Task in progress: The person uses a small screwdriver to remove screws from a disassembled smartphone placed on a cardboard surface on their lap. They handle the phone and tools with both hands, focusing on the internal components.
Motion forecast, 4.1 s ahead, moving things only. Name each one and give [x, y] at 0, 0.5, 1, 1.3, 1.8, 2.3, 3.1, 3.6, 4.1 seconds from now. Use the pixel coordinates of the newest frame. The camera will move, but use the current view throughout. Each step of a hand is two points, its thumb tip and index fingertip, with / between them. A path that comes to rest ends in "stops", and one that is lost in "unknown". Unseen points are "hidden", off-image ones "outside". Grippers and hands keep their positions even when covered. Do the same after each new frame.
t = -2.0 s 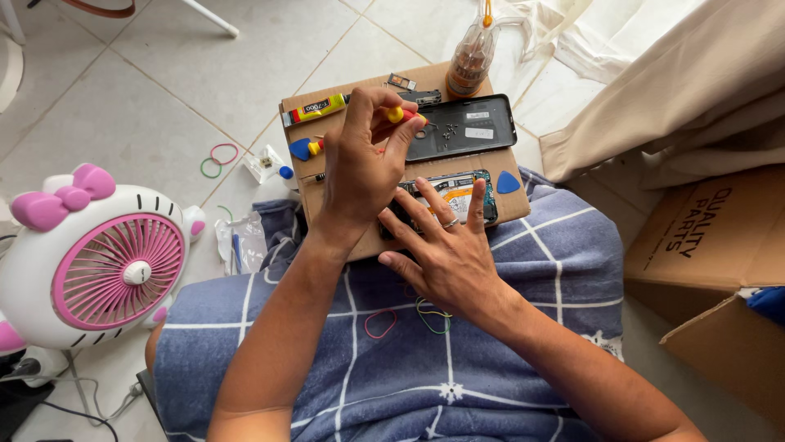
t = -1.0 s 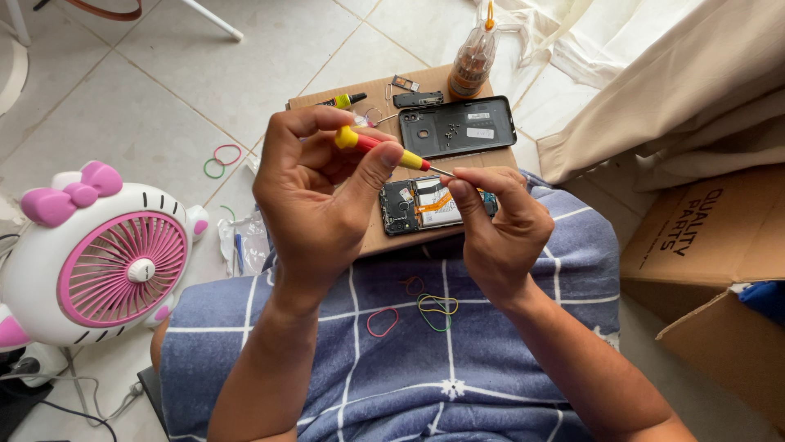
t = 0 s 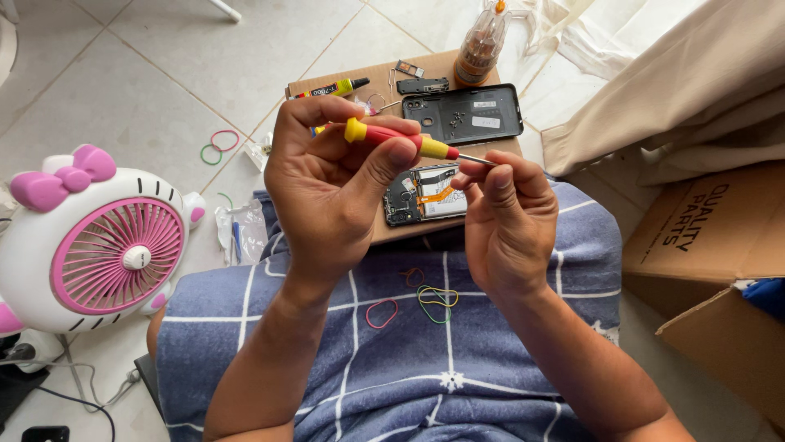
small red and yellow screwdriver: [417, 144] [437, 149] [416, 140] [375, 146] [413, 182] [420, 182] [431, 183] [424, 190] [419, 187]
left hand: [403, 145]/[362, 122] [418, 152]/[380, 134] [394, 142]/[349, 126] [387, 150]/[354, 120] [429, 200]/[421, 165] [439, 204]/[445, 173] [441, 203]/[432, 188] [427, 208]/[422, 197] [440, 203]/[419, 197]
right hand: [507, 180]/[495, 158] [529, 168]/[515, 147] [511, 169]/[492, 132] [464, 206]/[463, 193] [441, 237]/[434, 216] stops

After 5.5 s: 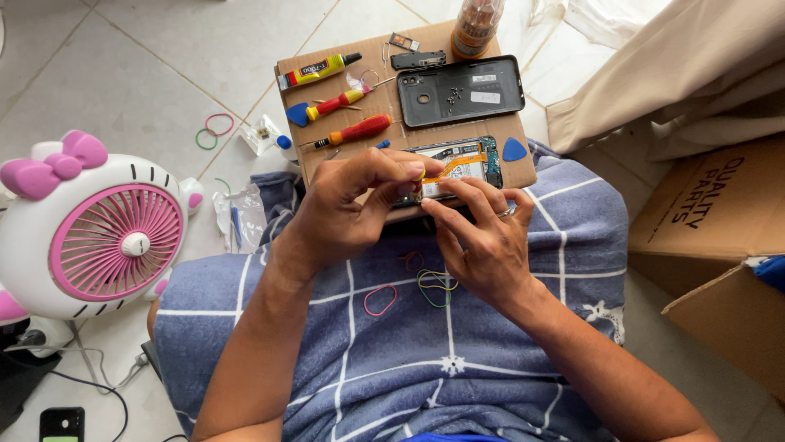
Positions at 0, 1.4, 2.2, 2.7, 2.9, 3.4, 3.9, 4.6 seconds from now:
small red and yellow screwdriver: [415, 178] [414, 183] [416, 179] [414, 184] [414, 185] [418, 188] [417, 105] [406, 109]
left hand: [411, 187]/[412, 179] [423, 197]/[415, 189] [429, 210]/[415, 186] [425, 200]/[417, 191] [423, 202]/[417, 192] [427, 202]/[420, 182] [424, 113]/[406, 99] [411, 114]/[389, 99]

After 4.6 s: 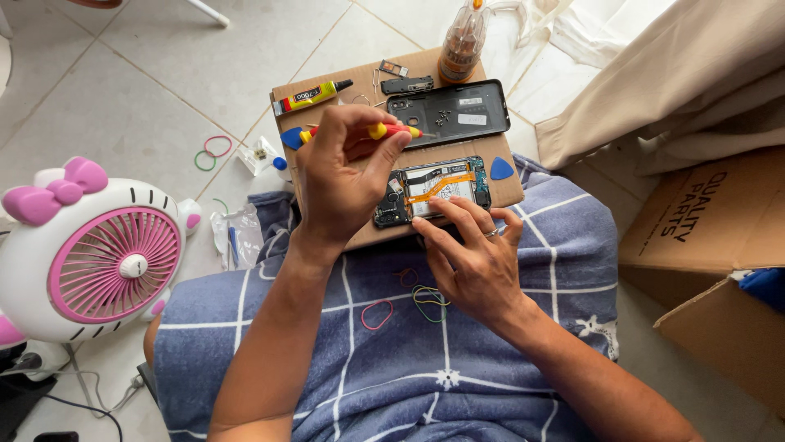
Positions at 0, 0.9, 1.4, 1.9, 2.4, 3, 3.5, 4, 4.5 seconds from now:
small red and yellow screwdriver: [397, 130] [358, 155] [379, 166] [363, 156] [353, 157] [364, 170] [369, 171] [376, 182] [377, 181]
left hand: [403, 135]/[381, 122] [357, 156]/[314, 127] [385, 176]/[358, 146] [366, 164]/[334, 129] [368, 167]/[349, 131] [385, 180]/[375, 140] [389, 182]/[379, 145] [386, 195]/[384, 167] [384, 195]/[376, 161]
right hand: [429, 245]/[417, 221] [418, 191]/[422, 184] [409, 192]/[413, 187] [406, 195]/[411, 181] [415, 240]/[418, 203] [392, 273]/[387, 223] stops

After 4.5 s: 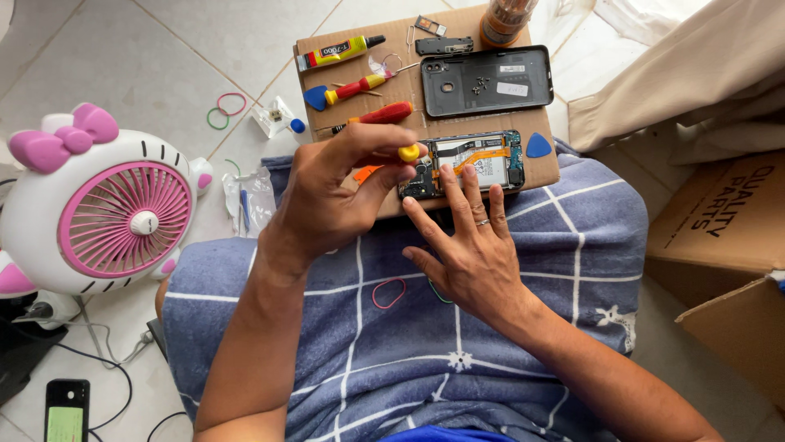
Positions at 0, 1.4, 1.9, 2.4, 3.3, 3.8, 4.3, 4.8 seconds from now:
small red and yellow screwdriver: [408, 156] [409, 176] [405, 176] [397, 174] [407, 175] [400, 177] [407, 187] [397, 183]
left hand: [413, 172]/[410, 133] [413, 187]/[414, 171] [405, 190]/[403, 171] [423, 188]/[399, 177] [402, 192]/[403, 177] [406, 203]/[388, 187] [418, 193]/[411, 179] [409, 191]/[403, 178]

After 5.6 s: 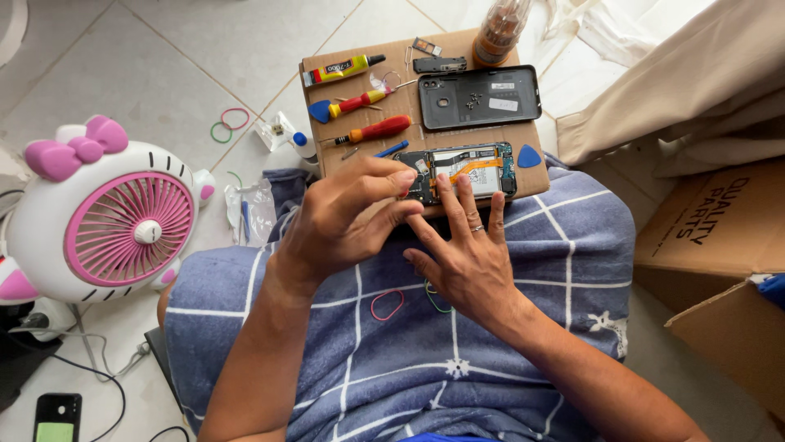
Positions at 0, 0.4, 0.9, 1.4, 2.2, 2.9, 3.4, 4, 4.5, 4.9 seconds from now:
small red and yellow screwdriver: [404, 190] [392, 148] [444, 109] [433, 102] [399, 110] [396, 118] [398, 114] [403, 120] [389, 131] [389, 127]
left hand: [415, 211]/[402, 180] [408, 161]/[377, 131] [460, 109]/[436, 96] [446, 104]/[424, 90] [398, 101]/[359, 82] [393, 116]/[357, 91] [384, 108]/[355, 88] [384, 115]/[355, 96] [382, 125]/[338, 103] [381, 121]/[341, 100]
right hand: [407, 252]/[406, 208] [406, 259]/[405, 207] [462, 155]/[485, 112] [461, 151]/[477, 116] [452, 132]/[456, 128] [450, 147]/[454, 139] [468, 146]/[469, 128] [477, 152]/[481, 128] [453, 158]/[461, 140] [451, 156]/[458, 138]

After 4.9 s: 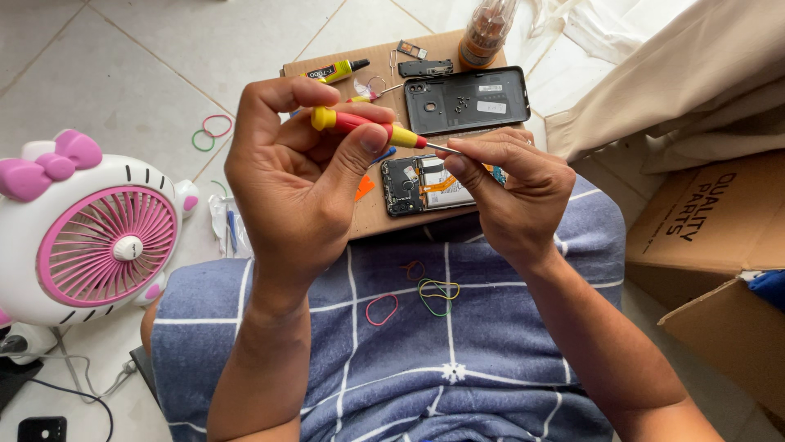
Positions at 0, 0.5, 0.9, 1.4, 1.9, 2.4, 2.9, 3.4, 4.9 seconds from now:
small red and yellow screwdriver: [383, 133] [380, 137] [380, 133] [382, 129] [397, 149] [401, 148] [409, 147] [431, 134] hidden
left hand: [375, 128]/[333, 107] [379, 137]/[337, 104] [389, 132]/[347, 92] [405, 146]/[371, 110] [416, 163]/[389, 133] [423, 160]/[395, 128] [429, 160]/[406, 129] [432, 165]/[444, 136] [444, 175]/[437, 149]
right hand: [445, 160]/[452, 142] [441, 164]/[446, 149] [433, 167]/[437, 141] [441, 219]/[437, 196] [425, 236]/[424, 198] [414, 239]/[424, 191] stops

